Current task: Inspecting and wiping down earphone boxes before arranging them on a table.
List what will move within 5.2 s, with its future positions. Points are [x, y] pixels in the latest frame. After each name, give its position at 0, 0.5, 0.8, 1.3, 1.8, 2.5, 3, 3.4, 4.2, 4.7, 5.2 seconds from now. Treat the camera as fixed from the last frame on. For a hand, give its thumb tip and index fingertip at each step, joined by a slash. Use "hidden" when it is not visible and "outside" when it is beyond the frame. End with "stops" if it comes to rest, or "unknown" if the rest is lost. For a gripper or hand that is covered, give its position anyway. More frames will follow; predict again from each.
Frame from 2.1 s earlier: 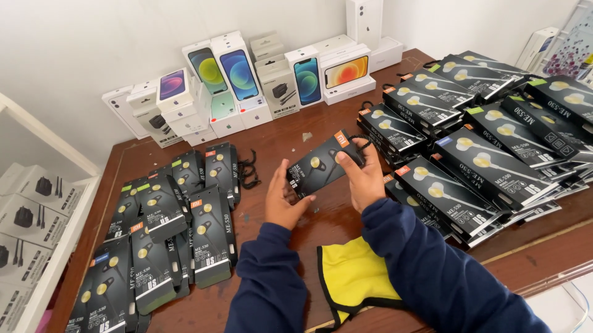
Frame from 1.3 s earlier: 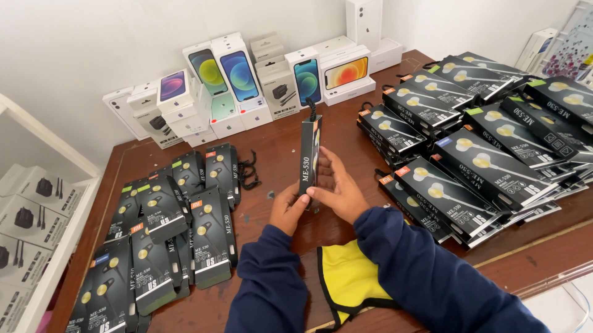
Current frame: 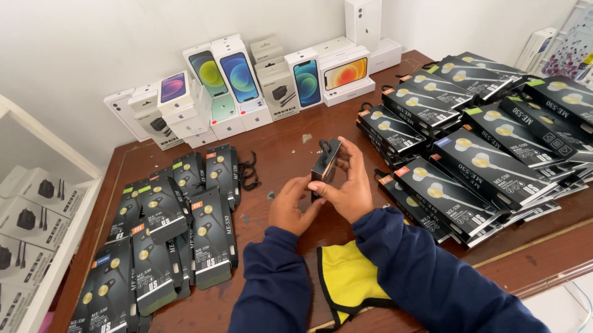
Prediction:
black earphone box with orange logo: [323, 169] [305, 171] [301, 173] [278, 176] [296, 153] [303, 161] [286, 172] [288, 179] [292, 183] stops
short black cord handle: [324, 148] [307, 151] [307, 163] [253, 162] [286, 115] [288, 134] [259, 144] [284, 161] [304, 183] [308, 180] [313, 178]
left hand: [323, 200]/[313, 174] [296, 183]/[281, 159] [314, 191]/[274, 157] [300, 186]/[263, 162] [277, 180]/[275, 161] [292, 182]/[286, 170] [313, 188]/[265, 163] [308, 191]/[269, 165] [305, 186]/[280, 161] [299, 191]/[295, 163] [300, 186]/[283, 162]
right hand: [308, 186]/[343, 137] [314, 176]/[320, 157] [307, 184]/[316, 169] [299, 195]/[301, 173] [315, 177]/[318, 152] [322, 165]/[321, 160] [306, 195]/[304, 176] [308, 193]/[307, 171] [303, 190]/[302, 177] [311, 191]/[306, 162] [315, 192]/[313, 152]

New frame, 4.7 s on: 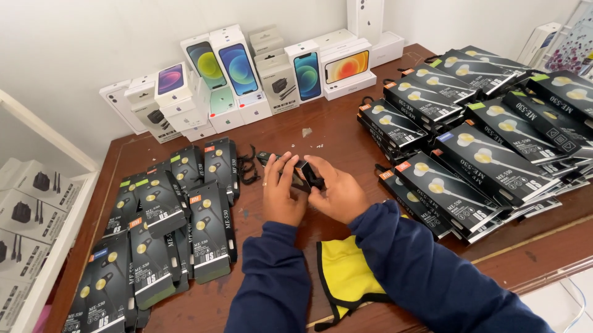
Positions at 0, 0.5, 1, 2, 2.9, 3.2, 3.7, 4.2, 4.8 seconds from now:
short black cord handle: [309, 175] [313, 172] [302, 163] [298, 166] [297, 166] [297, 167] [301, 164] [303, 165] [308, 163]
left hand: [300, 186]/[296, 157] [301, 180]/[284, 156] [298, 178]/[280, 166] [291, 176]/[290, 173] [300, 177]/[296, 177] [300, 176]/[295, 177] [304, 175]/[300, 172] [307, 177]/[304, 173] [309, 179]/[307, 175]
right hand: [312, 185]/[307, 156] [316, 187]/[315, 146] [319, 174]/[314, 150] [315, 175]/[314, 148] [320, 170]/[324, 160] [308, 175]/[308, 188] [312, 178]/[315, 183] [314, 177]/[322, 187] [317, 181]/[320, 185]

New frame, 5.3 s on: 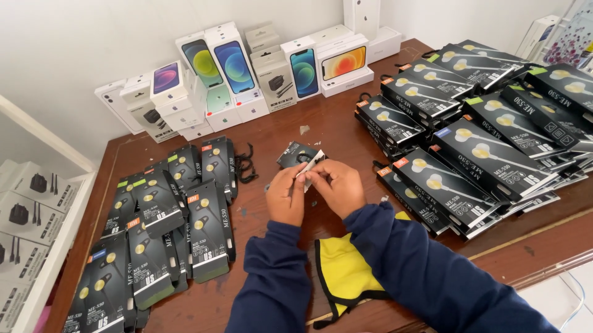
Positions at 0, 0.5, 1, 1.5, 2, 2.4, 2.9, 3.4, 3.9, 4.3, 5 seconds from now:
black earphone box with orange logo: [298, 158] [292, 164] [289, 165] [288, 166] [287, 166] [284, 170] [288, 160] [293, 174] [294, 166] [283, 165] [287, 162]
short black cord handle: [303, 159] [304, 165] [305, 171] [306, 172] [302, 163] [301, 159] hidden hidden hidden [246, 173] [248, 173]
left hand: [300, 172]/[305, 161] [299, 176]/[298, 161] [300, 176]/[301, 161] [298, 174]/[294, 160] [298, 173]/[296, 162] [307, 176]/[309, 169] [311, 179]/[307, 162] [259, 176]/[259, 169] [226, 176]/[246, 159] [283, 167]/[269, 156] [302, 188]/[306, 152]
right hand: [305, 172]/[307, 174] [313, 170]/[316, 164] [315, 169]/[309, 165] [314, 173]/[315, 174] [315, 173]/[313, 168] [319, 173]/[323, 159] [312, 173]/[315, 158] [325, 188]/[315, 145] [311, 195]/[312, 153] [304, 192]/[312, 149] [306, 180]/[309, 157]

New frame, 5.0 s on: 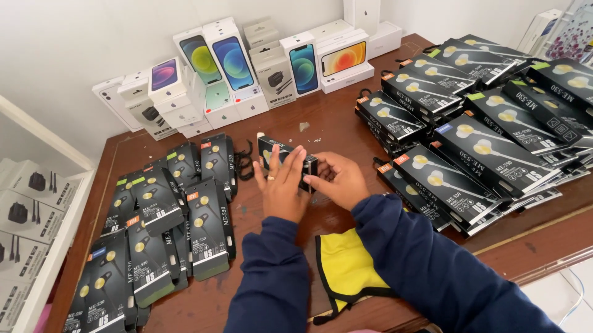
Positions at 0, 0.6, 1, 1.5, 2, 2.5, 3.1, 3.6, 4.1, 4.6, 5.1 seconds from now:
black earphone box with orange logo: [285, 160] [279, 163] [283, 160] [292, 157] [290, 152] [305, 150] [302, 164] [301, 167] [304, 168] [307, 166] [304, 173]
yellow cloth with black trim: [351, 265] [351, 265] [351, 265] [351, 265] [351, 265] [351, 265] [351, 265] [351, 265] [376, 257] [352, 215] [325, 171]
short black cord handle: [246, 172] [244, 173] [246, 174] [266, 173] stops
left hand: [301, 187]/[305, 150] [298, 189]/[308, 161] [302, 179]/[307, 160] [294, 172]/[271, 155] [291, 178]/[267, 158] [301, 183]/[299, 158] [304, 199]/[319, 174] [307, 199]/[317, 182] [304, 204]/[325, 190] [310, 217]/[321, 210] [309, 224]/[327, 208]
right hand: [305, 178]/[308, 155] [317, 184]/[314, 155] [312, 178]/[308, 154] [318, 173]/[306, 148] [315, 179]/[298, 158] [319, 168]/[328, 154] [330, 184]/[331, 181] [324, 165]/[319, 152] [358, 272]/[341, 259] [330, 197]/[331, 193] [322, 157]/[321, 160]

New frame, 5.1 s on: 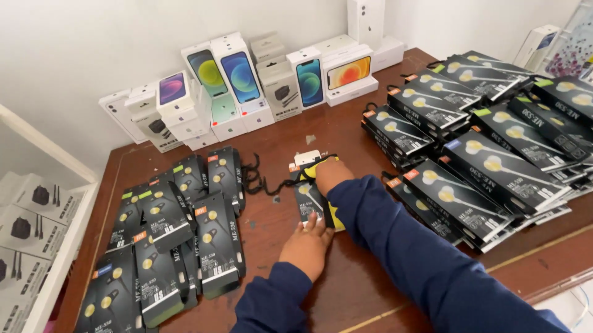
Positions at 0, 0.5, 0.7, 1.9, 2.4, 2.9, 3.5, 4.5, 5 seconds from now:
black earphone box with orange logo: [309, 192] [308, 193] [309, 198] [308, 189] [313, 193] [307, 195] [308, 213] [316, 197] [318, 192]
yellow cloth with black trim: [329, 190] [324, 172] [332, 189] [357, 264] [357, 233] [350, 240] [332, 184] [381, 298] [362, 296]
left hand: [314, 245]/[332, 227] [314, 245]/[332, 219] [312, 245]/[328, 221] [314, 227]/[297, 204] [317, 238]/[326, 214] [333, 255]/[331, 231] [340, 256]/[332, 233] [336, 235]/[326, 214] [321, 206]/[289, 190]
right hand: [325, 174]/[324, 177] [321, 166]/[320, 167] [328, 186]/[325, 186] [330, 229]/[328, 221] [356, 191]/[352, 195] [333, 228]/[330, 226] [318, 186]/[312, 180] outside/[341, 311] [329, 200]/[326, 185]

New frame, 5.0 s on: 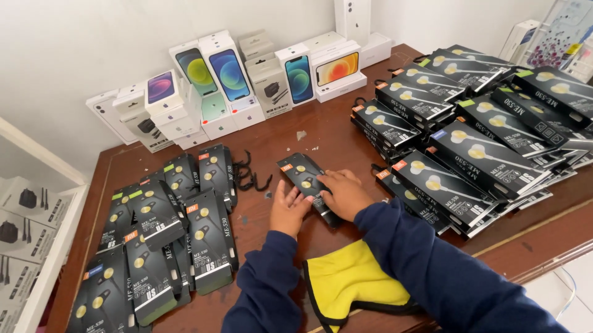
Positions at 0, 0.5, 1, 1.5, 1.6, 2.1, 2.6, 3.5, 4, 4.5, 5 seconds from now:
black earphone box with orange logo: [309, 185] [305, 178] [303, 170] [293, 165] [293, 162] [285, 168] [298, 151] [279, 165] [289, 158] [255, 158] [152, 220]
left hand: [313, 198]/[281, 184] [304, 195]/[299, 177] [306, 190]/[317, 185] [291, 193]/[283, 180] [307, 194]/[290, 175] [286, 191]/[285, 178] [302, 196]/[285, 174] [317, 200]/[310, 183] [296, 192]/[275, 171] [263, 205]/[232, 176] [165, 243]/[136, 229]
right hand: [320, 192]/[318, 177] [323, 177]/[319, 169] [305, 209]/[302, 177] [314, 187]/[314, 184] [315, 185]/[314, 178] [312, 195]/[308, 169] [325, 179]/[330, 148] [304, 203]/[304, 184] [314, 193]/[318, 151] [278, 200]/[283, 149] [174, 263]/[170, 209]

